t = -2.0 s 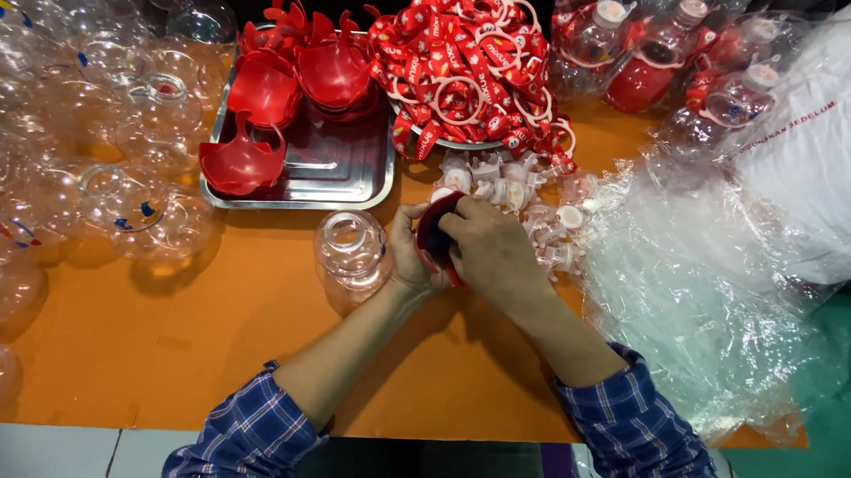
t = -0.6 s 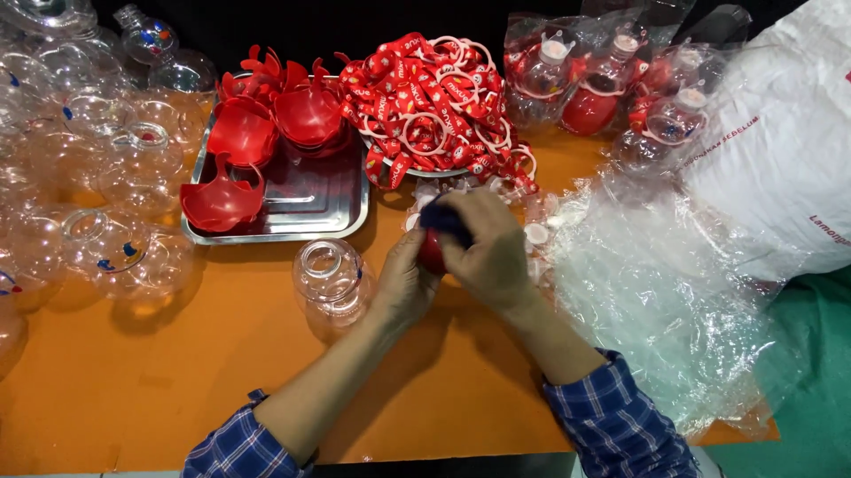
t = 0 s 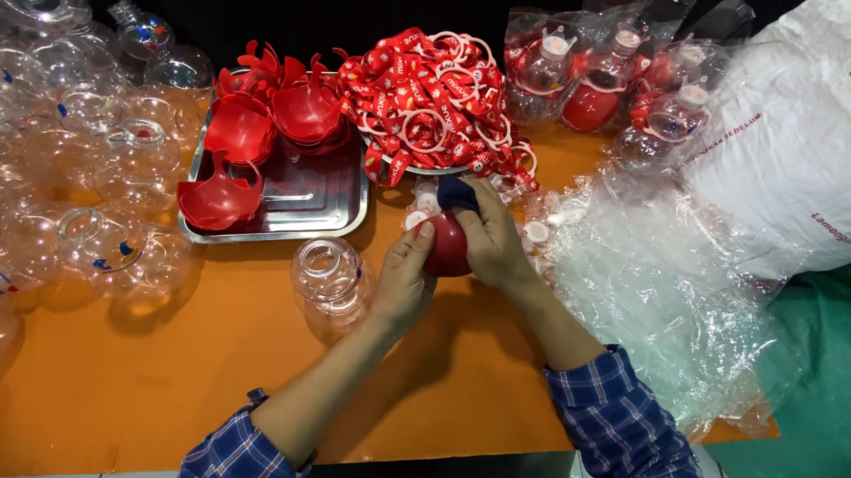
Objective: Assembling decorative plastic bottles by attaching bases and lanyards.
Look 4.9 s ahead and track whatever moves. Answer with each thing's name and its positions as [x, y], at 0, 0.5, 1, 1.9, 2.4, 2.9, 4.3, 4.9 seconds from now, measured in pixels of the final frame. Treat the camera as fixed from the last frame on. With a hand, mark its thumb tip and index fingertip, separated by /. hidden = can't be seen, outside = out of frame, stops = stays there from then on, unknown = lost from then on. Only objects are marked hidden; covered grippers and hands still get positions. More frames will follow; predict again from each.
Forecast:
red plastic bottle base: [444, 246] [430, 241] [433, 236] [430, 214] [446, 226] [433, 245] [442, 253] [429, 250]
dark blue cloth: [456, 194] [445, 205] [458, 206] [431, 231] [488, 208] [458, 224] [491, 208] [452, 230]
left hand: [432, 224]/[449, 227] [434, 224]/[446, 219] [410, 220]/[436, 215] [399, 212]/[434, 202] [437, 249]/[432, 239] [420, 243]/[443, 229] [402, 219]/[420, 255] [404, 217]/[435, 227]
right hand: [463, 204]/[443, 201] [450, 219]/[435, 184] [463, 222]/[448, 181] [423, 251]/[413, 210] [464, 228]/[471, 183] [471, 243]/[466, 184] [512, 209]/[491, 192] [459, 247]/[450, 205]

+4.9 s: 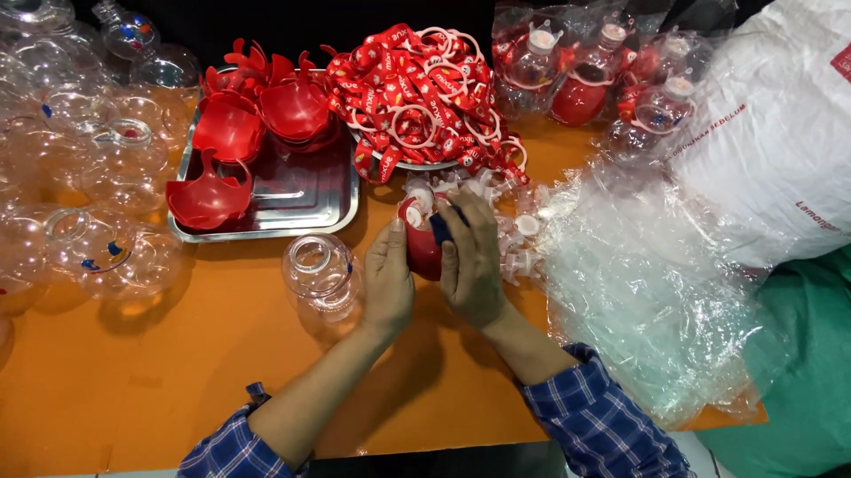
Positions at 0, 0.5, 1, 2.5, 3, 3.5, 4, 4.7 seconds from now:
red plastic bottle base: [422, 246] [420, 235] [424, 236] [427, 213] [423, 213] [413, 220] [421, 237] [438, 236]
dark blue cloth: [444, 224] [448, 223] [457, 221] [408, 245] [408, 246] [426, 239] [442, 227] [483, 221]
left hand: [396, 213]/[427, 222] [394, 217]/[417, 208] [396, 215]/[416, 215] [367, 232]/[397, 207] [370, 229]/[395, 189] [389, 247]/[408, 193] [384, 249]/[407, 192] [414, 222]/[425, 209]
right hand: [451, 242]/[441, 200] [431, 243]/[440, 191] [447, 250]/[450, 192] [392, 308]/[398, 222] [400, 312]/[400, 223] [420, 291]/[418, 209] [445, 262]/[434, 195] [473, 228]/[470, 190]

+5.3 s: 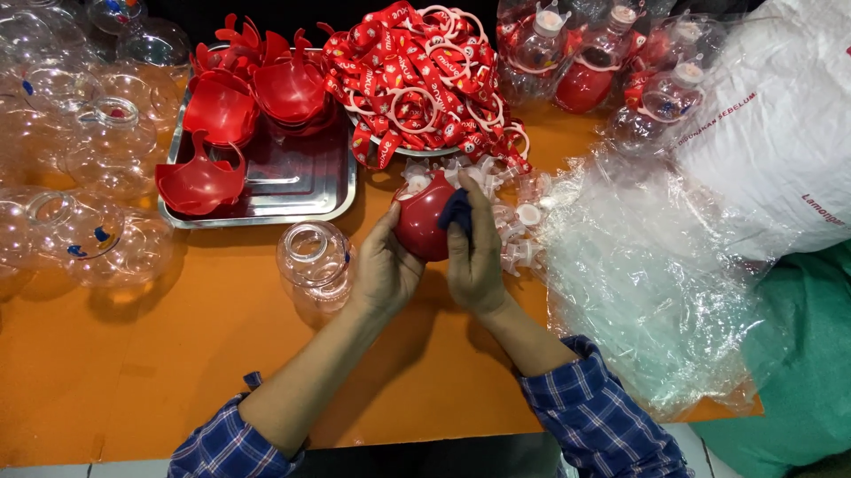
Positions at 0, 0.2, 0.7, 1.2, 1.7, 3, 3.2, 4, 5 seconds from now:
red plastic bottle base: [425, 223] [421, 227] [448, 258] [450, 253] [431, 241] [436, 233] [431, 232] [426, 200] [449, 241]
dark blue cloth: [456, 210] [452, 209] [469, 204] [484, 206] [466, 221] [473, 220] [468, 224] [456, 220] [475, 214]
left hand: [398, 196]/[412, 192] [383, 196]/[408, 207] [421, 221]/[434, 249] [411, 218]/[429, 249] [391, 194]/[418, 218] [404, 218]/[422, 240] [395, 216]/[417, 239] [407, 213]/[425, 223] [423, 211]/[430, 207]
right hand: [458, 224]/[462, 176] [452, 224]/[435, 212] [475, 200]/[457, 231] [486, 192]/[460, 206] [470, 228]/[452, 242] [484, 231]/[475, 200] [480, 236]/[472, 203] [458, 232]/[461, 203] [479, 216]/[465, 198]

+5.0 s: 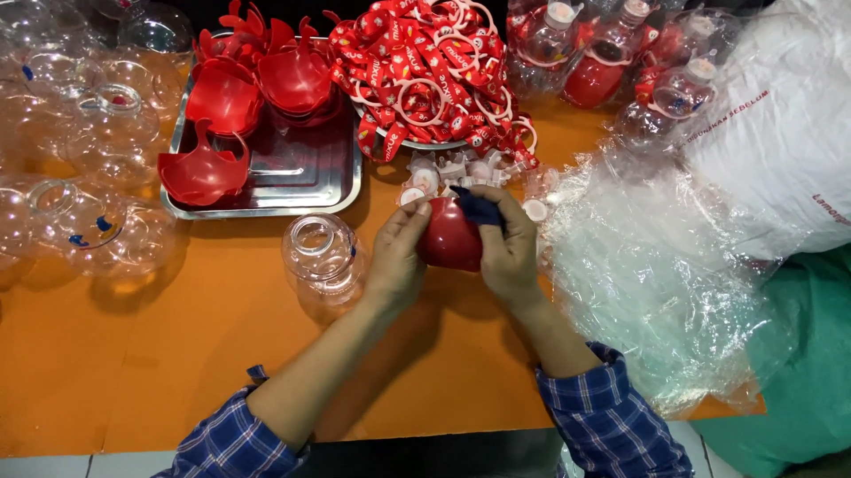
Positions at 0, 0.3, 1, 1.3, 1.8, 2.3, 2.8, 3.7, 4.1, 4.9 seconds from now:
red plastic bottle base: [451, 235] [431, 230] [445, 214] [440, 233] [448, 226] [434, 225] [433, 243] [426, 250] [430, 225] [429, 222]
dark blue cloth: [479, 208] [447, 223] [436, 223] [478, 206] [482, 223] [426, 254] [438, 240] [431, 236] [421, 245] [420, 242]
left hand: [426, 205]/[433, 201] [419, 211]/[431, 210] [416, 204]/[432, 207] [402, 209]/[416, 214] [432, 217]/[417, 190] [400, 205]/[434, 196] [423, 212]/[456, 206] [419, 207]/[450, 220] [415, 201]/[440, 222] [401, 201]/[430, 216]
right hand: [483, 210]/[469, 192] [450, 240]/[440, 195] [430, 236]/[431, 189] [484, 219]/[466, 205] [486, 231]/[472, 224] [415, 255]/[412, 244] [444, 232]/[455, 230] [435, 234]/[442, 234] [422, 255]/[420, 245] [421, 266]/[417, 236]

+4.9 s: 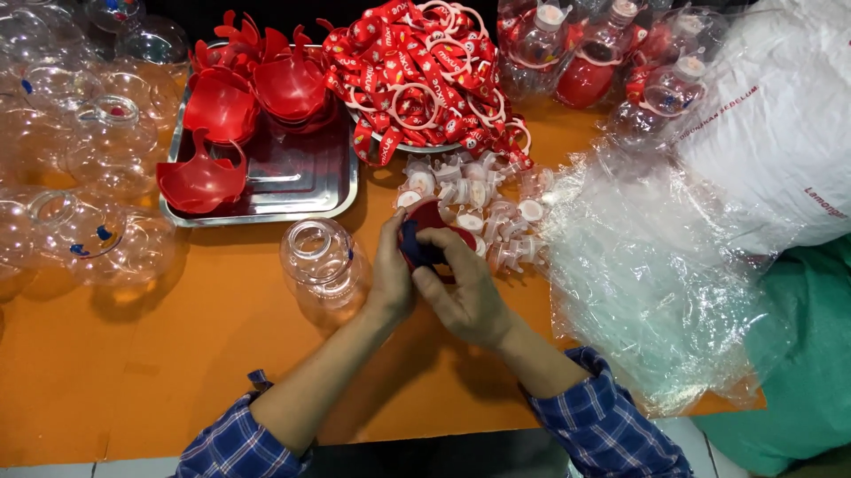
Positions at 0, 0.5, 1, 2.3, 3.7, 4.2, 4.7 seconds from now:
red plastic bottle base: [428, 226] [444, 238] [431, 218] [493, 221] [452, 221] [466, 279] [454, 265]
dark blue cloth: [419, 246] [488, 226] [456, 214] [550, 208] [462, 235] [467, 232] [470, 232]
left hand: [400, 205]/[429, 220] [413, 214]/[433, 220] [411, 213]/[421, 218] [470, 255]/[452, 214] [448, 255]/[454, 275] [456, 253]/[449, 295] [430, 231]/[431, 284]
right hand: [420, 269]/[416, 240] [468, 226]/[469, 196] [469, 245]/[457, 202] [538, 195]/[514, 206] [462, 254]/[442, 201] [484, 230]/[446, 224] [487, 232]/[449, 206]

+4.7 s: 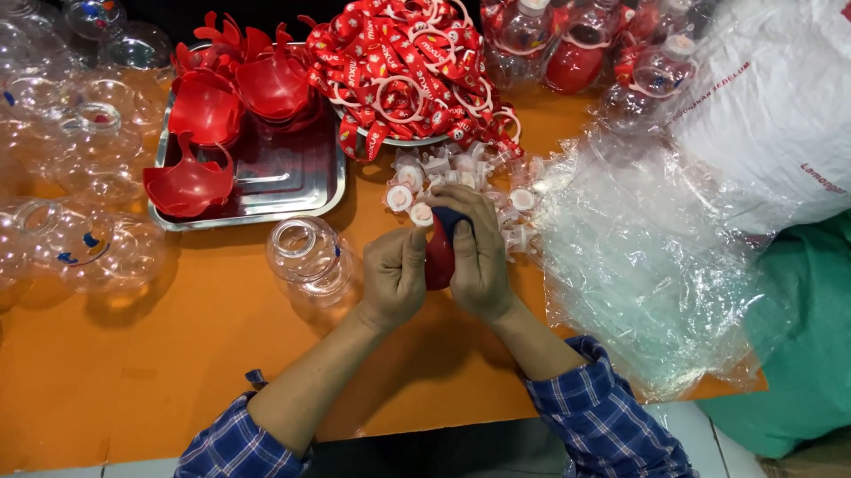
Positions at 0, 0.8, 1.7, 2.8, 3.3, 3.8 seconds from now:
red plastic bottle base: [437, 256] [442, 259] [432, 251] [415, 257] [409, 248] [423, 250]
dark blue cloth: [451, 222] [479, 199] [493, 209] [427, 254] [419, 264] [450, 219]
left hand: [411, 224]/[416, 277] [405, 210]/[418, 256] [420, 224]/[434, 200] [385, 222]/[429, 210] [394, 217]/[439, 204] [387, 213]/[427, 206]
right hand: [467, 221]/[429, 197] [493, 181]/[467, 209] [502, 195]/[486, 194] [429, 258]/[417, 245] [412, 271]/[399, 256] [456, 222]/[455, 208]

